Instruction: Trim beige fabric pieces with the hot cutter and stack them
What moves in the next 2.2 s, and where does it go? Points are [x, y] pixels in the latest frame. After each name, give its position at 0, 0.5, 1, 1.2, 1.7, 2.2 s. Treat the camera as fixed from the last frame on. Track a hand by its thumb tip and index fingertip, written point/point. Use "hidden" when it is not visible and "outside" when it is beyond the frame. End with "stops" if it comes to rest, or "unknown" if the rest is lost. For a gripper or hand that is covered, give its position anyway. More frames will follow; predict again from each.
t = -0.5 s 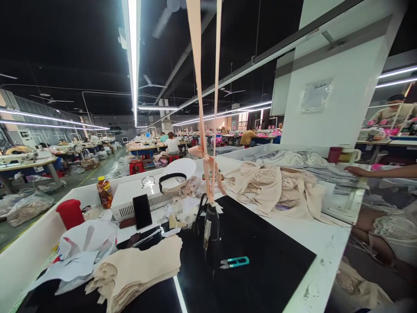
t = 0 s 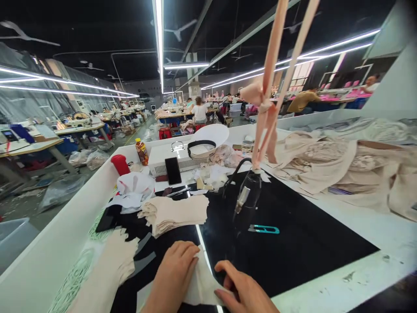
pale beige fabric piece: [199, 283] [187, 293] [186, 288] stops
black hot cutter: [246, 201] [246, 201] [246, 199] [230, 197] [215, 199] [213, 202]
left hand: [192, 256]/[199, 252] [211, 281]/[214, 269] [219, 292]/[211, 261] [217, 291]/[210, 263] [210, 291]/[208, 265] [210, 289]/[207, 264]
right hand: [219, 295]/[212, 277] [251, 263]/[251, 254] [235, 211]/[243, 194] [218, 212]/[228, 196] [202, 213]/[212, 205] [198, 214]/[208, 208]

